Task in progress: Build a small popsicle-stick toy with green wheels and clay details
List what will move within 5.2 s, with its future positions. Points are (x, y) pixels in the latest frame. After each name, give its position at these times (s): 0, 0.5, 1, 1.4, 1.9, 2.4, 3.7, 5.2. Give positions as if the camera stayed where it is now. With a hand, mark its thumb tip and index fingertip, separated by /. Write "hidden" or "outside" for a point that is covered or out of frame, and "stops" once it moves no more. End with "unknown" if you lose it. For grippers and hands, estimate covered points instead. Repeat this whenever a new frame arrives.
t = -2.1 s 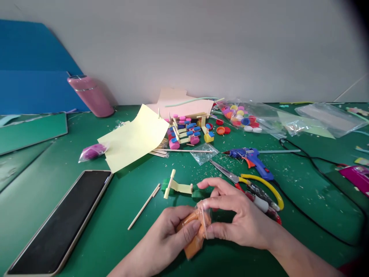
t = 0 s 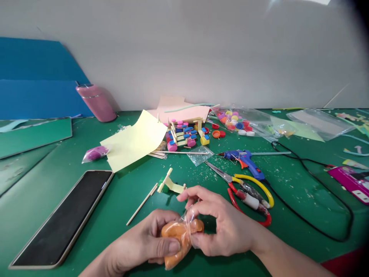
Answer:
clear bag of orange clay: (179, 239) (182, 233) (183, 240) (184, 238) (182, 225) (182, 223) (186, 229) (131, 214)
lump of orange clay: hidden hidden hidden (204, 219) (205, 195) (228, 186) (222, 215) (205, 194)
right hand: (195, 242)/(188, 234) (194, 247)/(188, 240) (199, 248)/(194, 248) (208, 232)/(204, 230) (207, 189)/(202, 194) (239, 174)/(230, 175) (214, 216)/(217, 219) (214, 184)/(201, 185)

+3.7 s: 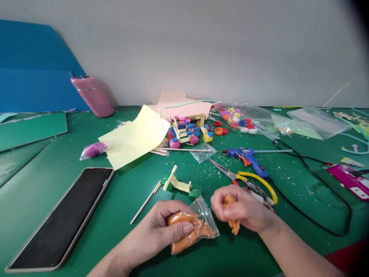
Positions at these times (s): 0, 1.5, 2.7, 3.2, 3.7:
clear bag of orange clay: (193, 227) (135, 213) stops
lump of orange clay: (232, 213) (213, 192) hidden hidden hidden
left hand: (195, 227)/(198, 227) (190, 230)/(187, 203) (188, 182)/(208, 165) (181, 176)/(196, 157) (188, 175)/(201, 159)
right hand: (223, 215)/(226, 218) (222, 182)/(209, 183) (184, 244)/(192, 172) (157, 255)/(179, 165) unknown

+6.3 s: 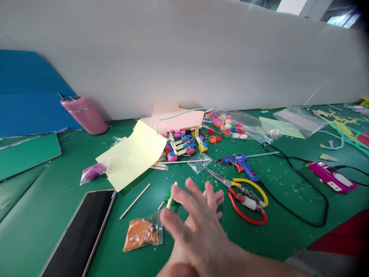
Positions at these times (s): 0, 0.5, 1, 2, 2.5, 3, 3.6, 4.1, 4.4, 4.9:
lump of orange clay: hidden (208, 210) (214, 207) (213, 212) (214, 210) (219, 199) (223, 196) (215, 211) (213, 212) (216, 214)
left hand: (193, 216)/(202, 185) (203, 202)/(207, 187) (203, 202)/(213, 200) (216, 210)/(213, 206) (222, 224)/(210, 201) (222, 224)/(210, 202) (212, 212)/(208, 203) (219, 218)/(212, 202) (217, 216)/(214, 208) (217, 212)/(215, 216)

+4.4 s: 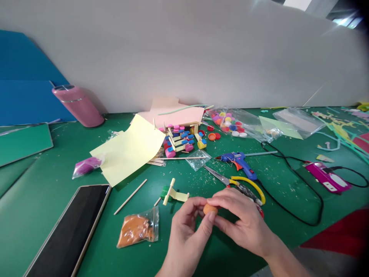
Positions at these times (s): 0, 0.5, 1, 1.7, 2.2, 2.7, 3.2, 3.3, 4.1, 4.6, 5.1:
lump of orange clay: (210, 209) (213, 212) (212, 211) (215, 208) (208, 206) (213, 213) (234, 184) (234, 185) (230, 197) (229, 203) (228, 204)
left hand: (215, 213)/(211, 205) (215, 209)/(212, 213) (216, 210)/(215, 211) (209, 205)/(209, 208) (211, 207)/(212, 210) (218, 210)/(218, 217) (210, 205)/(216, 212) (208, 204)/(218, 207) (205, 225)/(215, 221) (161, 223)/(160, 210) (155, 232)/(153, 204)
right hand: (212, 218)/(207, 205) (215, 218)/(213, 212) (216, 220)/(210, 211) (220, 210)/(219, 208) (220, 218)/(214, 192) (218, 216)/(212, 210) (236, 188)/(235, 175) (236, 188)/(234, 180) (231, 195)/(225, 191) (231, 200)/(222, 198) (231, 201)/(223, 199)

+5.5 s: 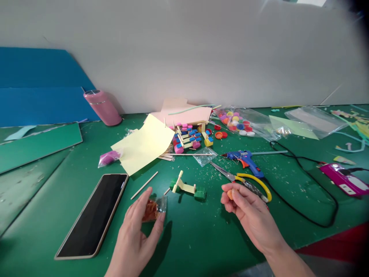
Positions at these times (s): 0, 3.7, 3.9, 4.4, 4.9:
left hand: (160, 213)/(154, 189) (211, 184)/(226, 174) unknown
right hand: (233, 190)/(225, 189) (203, 214)/(211, 168) (185, 223)/(198, 187) (208, 222)/(223, 174) (186, 208)/(192, 174)

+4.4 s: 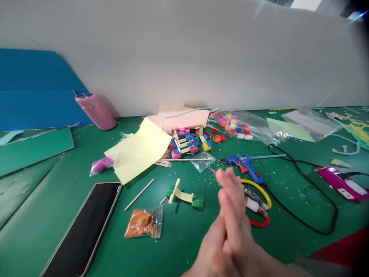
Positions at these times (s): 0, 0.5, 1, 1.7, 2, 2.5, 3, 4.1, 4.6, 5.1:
lump of orange clay: hidden hidden (205, 216) (207, 229) (209, 222) (190, 233) hidden (147, 217) stops
popsicle-stick toy with green wheels: (184, 196) (184, 196) (184, 196) (184, 196) (184, 196) (184, 196) (184, 196) (184, 196) (185, 196) (188, 202)
right hand: (208, 243)/(223, 190) (184, 223)/(190, 186) (216, 197)/(214, 163) (210, 235)/(208, 221) (214, 232)/(210, 219) (205, 239)/(203, 219) (206, 238)/(201, 221) (216, 204)/(213, 191) (199, 204)/(194, 182) (203, 213)/(199, 184)

